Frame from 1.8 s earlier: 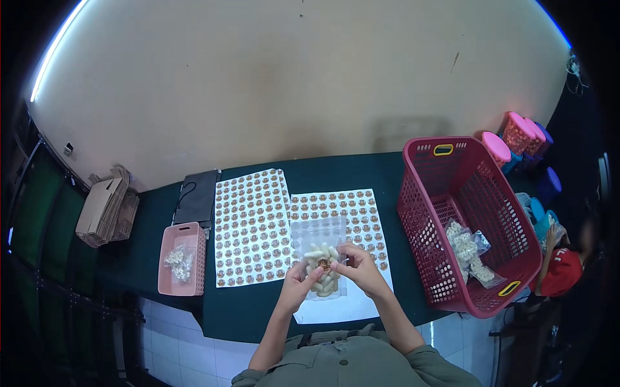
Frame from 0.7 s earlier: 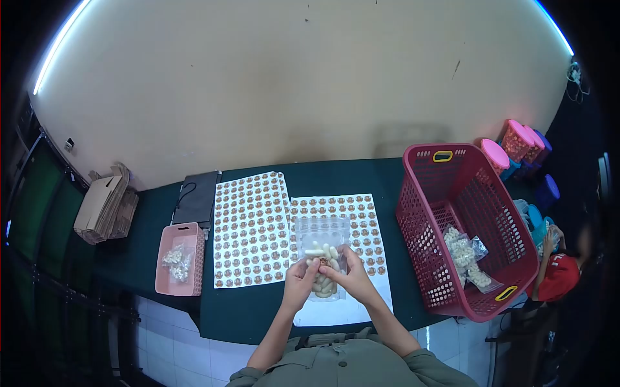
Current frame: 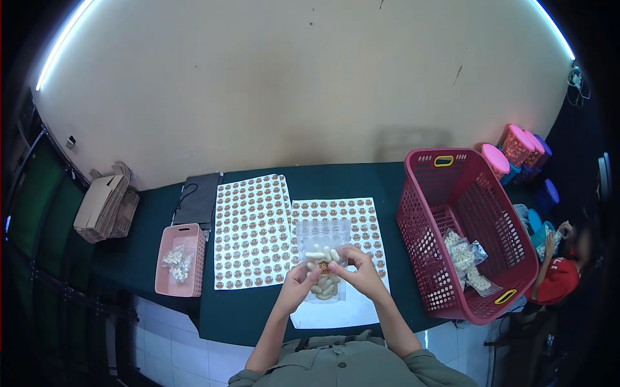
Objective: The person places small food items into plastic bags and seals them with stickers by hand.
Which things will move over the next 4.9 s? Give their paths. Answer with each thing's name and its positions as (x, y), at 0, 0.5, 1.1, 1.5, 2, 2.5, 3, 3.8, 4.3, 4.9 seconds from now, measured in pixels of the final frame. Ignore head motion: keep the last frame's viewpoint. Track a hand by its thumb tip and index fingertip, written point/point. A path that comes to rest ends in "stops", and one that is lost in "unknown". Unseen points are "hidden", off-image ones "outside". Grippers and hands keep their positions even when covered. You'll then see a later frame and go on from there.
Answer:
clear plastic bag of white snacks: (324, 260) (327, 259) (328, 258) (322, 257) (329, 258) (325, 257) (317, 273) (308, 268) (296, 267) (316, 260)
left hand: (320, 270)/(323, 262) (326, 271)/(327, 258) (323, 269)/(326, 261) (322, 269)/(325, 256) (324, 265)/(329, 260) (318, 263)/(322, 258) (305, 260)/(306, 261) (302, 248)/(305, 248) (282, 240)/(287, 242) (309, 261)/(309, 257)
right hand: (330, 267)/(333, 260) (330, 262)/(335, 259) (331, 262)/(335, 259) (329, 269)/(331, 257) (329, 263)/(334, 257) (331, 266)/(333, 260) (326, 271)/(335, 256) (313, 262)/(320, 260) (309, 272)/(316, 272) (320, 262)/(329, 249)

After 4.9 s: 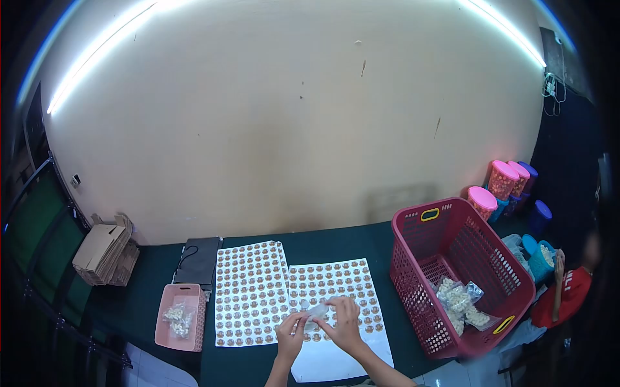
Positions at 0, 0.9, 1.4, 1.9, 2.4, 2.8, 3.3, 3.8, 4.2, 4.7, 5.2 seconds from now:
clear plastic bag of white snacks: (313, 318) (286, 322) (304, 314) (313, 307) (333, 321) (336, 331) (222, 318) (181, 319) stops
clear plastic bag of white snacks: hidden hidden hidden hidden hidden hidden hidden hidden (477, 269) (453, 287) (467, 259)
left hand: (306, 319)/(306, 316) (272, 306)/(275, 310) (299, 318)/(281, 303) (297, 330)/(292, 317) (318, 349)/(319, 343) (317, 355)/(319, 351) (209, 338)/(213, 335) (266, 351)/(258, 346) (373, 366)/(360, 346) stops
right hand: (316, 319)/(324, 307) (288, 328)/(300, 328) (315, 318)/(324, 323) (347, 311)/(335, 302) (357, 307)/(354, 309) (332, 340)/(329, 337) (322, 351)/(321, 340) (367, 342)/(367, 334) (474, 302)/(469, 290) (458, 298)/(456, 297) (467, 267)/(469, 259)

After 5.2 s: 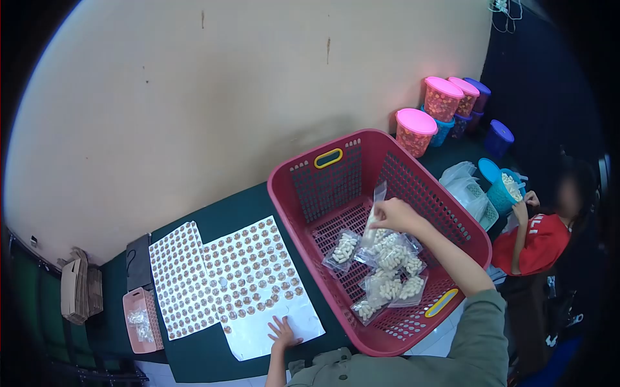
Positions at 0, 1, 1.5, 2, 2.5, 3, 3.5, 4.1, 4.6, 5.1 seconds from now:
clear plastic bag of white snacks: (373, 219) (241, 328) (226, 341) (207, 342) (179, 326) (165, 325) (179, 319) (189, 316) (186, 319) (183, 323)
round brown sticker: hidden (224, 332) (224, 332) (223, 331) (223, 330) (222, 329) (209, 315) (172, 327) (175, 330) (173, 334)
left hand: (304, 340)/(283, 318) (241, 343)/(247, 336) (223, 351)/(228, 345) (212, 349)/(218, 346) (190, 336)/(192, 330) (174, 332)/(173, 325) (185, 327)/(187, 319) (194, 322)/(202, 314) (194, 329)/(198, 317) unknown
right hand: (373, 229)/(380, 215) (256, 339)/(258, 317) (234, 337)/(236, 337) (209, 337)/(212, 334) (225, 311)/(228, 311) (231, 330)/(232, 325) (227, 311)/(225, 309) (198, 323)/(199, 313) (197, 326)/(201, 319) (197, 329)/(201, 321)

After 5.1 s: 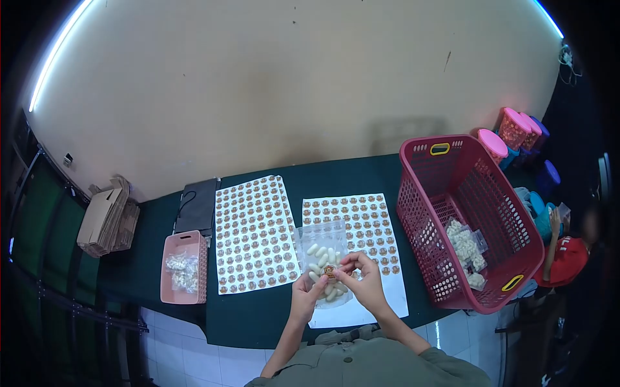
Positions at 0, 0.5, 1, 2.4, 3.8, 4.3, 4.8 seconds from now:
round brown sticker: (329, 271) (331, 276) (330, 278) (320, 271) (318, 274) (322, 276) (320, 281)
right hand: (336, 273)/(342, 264) (332, 275)/(339, 269) (331, 270)/(339, 273) (327, 276)/(325, 268) (320, 280)/(322, 267) (325, 275)/(325, 270) (325, 279)/(332, 265)

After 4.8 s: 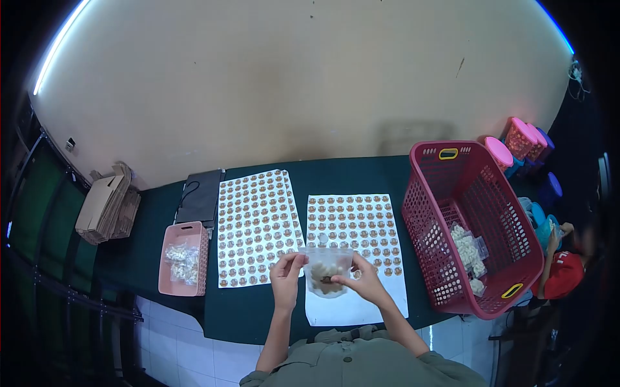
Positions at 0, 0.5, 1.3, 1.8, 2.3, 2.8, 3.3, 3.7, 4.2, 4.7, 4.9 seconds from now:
clear plastic bag of white snacks: (326, 271) (317, 280) (315, 264) (317, 274) (243, 258) (285, 281) (294, 270) (183, 255) (185, 260) stops
round brown sticker: (327, 280) hidden hidden hidden hidden (289, 283) (285, 267) (175, 250) (193, 253) stops
left hand: (300, 258)/(303, 255) (313, 266)/(310, 266) (313, 269)/(302, 256) (314, 268)/(315, 268) (217, 252)/(230, 256) (273, 253)/(284, 241) (282, 278)/(288, 274) (169, 271)/(179, 270) (314, 300)/(300, 287) (320, 303)/(302, 287) (320, 303)/(302, 287)
right hand: (333, 278)/(340, 263) (324, 276)/(329, 274) (334, 271)/(335, 270) (318, 273)/(325, 268) (324, 280)/(332, 281) (316, 295)/(312, 297) (323, 279)/(323, 289) (337, 270)/(336, 277) (416, 238)/(417, 257) (450, 226)/(452, 229) (435, 233)/(439, 236)

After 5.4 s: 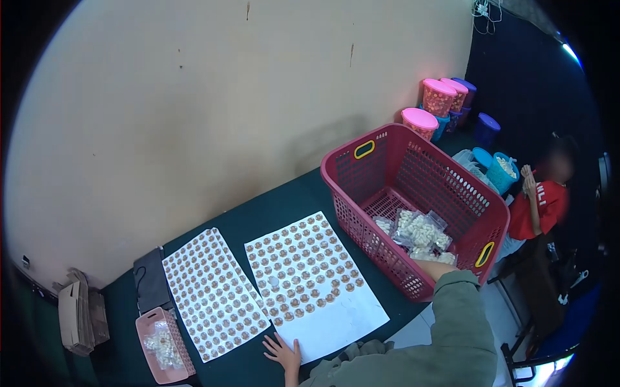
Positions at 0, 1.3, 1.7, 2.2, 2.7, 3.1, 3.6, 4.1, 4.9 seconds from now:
clear plastic bag of white snacks: hidden (302, 214) (292, 338) (291, 329) (299, 325) (292, 325) (272, 325) (254, 324) (272, 314)
round brown sticker: hidden hidden hidden (356, 297) (356, 297) (356, 297) (359, 286) (361, 280) (276, 316)
left hand: (298, 342)/(274, 335) (296, 340)/(271, 336) (299, 344)/(297, 338) (295, 337)/(296, 331) (298, 334)/(302, 329) (291, 329)/(297, 329) (270, 328)/(275, 325) (244, 326)/(252, 319) (270, 321)/(270, 310)
right hand: (371, 233)/(376, 233) (330, 186)/(323, 184) (293, 323)/(290, 321) (292, 328)/(291, 325) (297, 313)/(290, 315) (291, 320)/(287, 315) (332, 278)/(331, 275) (359, 281)/(362, 280) (282, 312)/(282, 303)

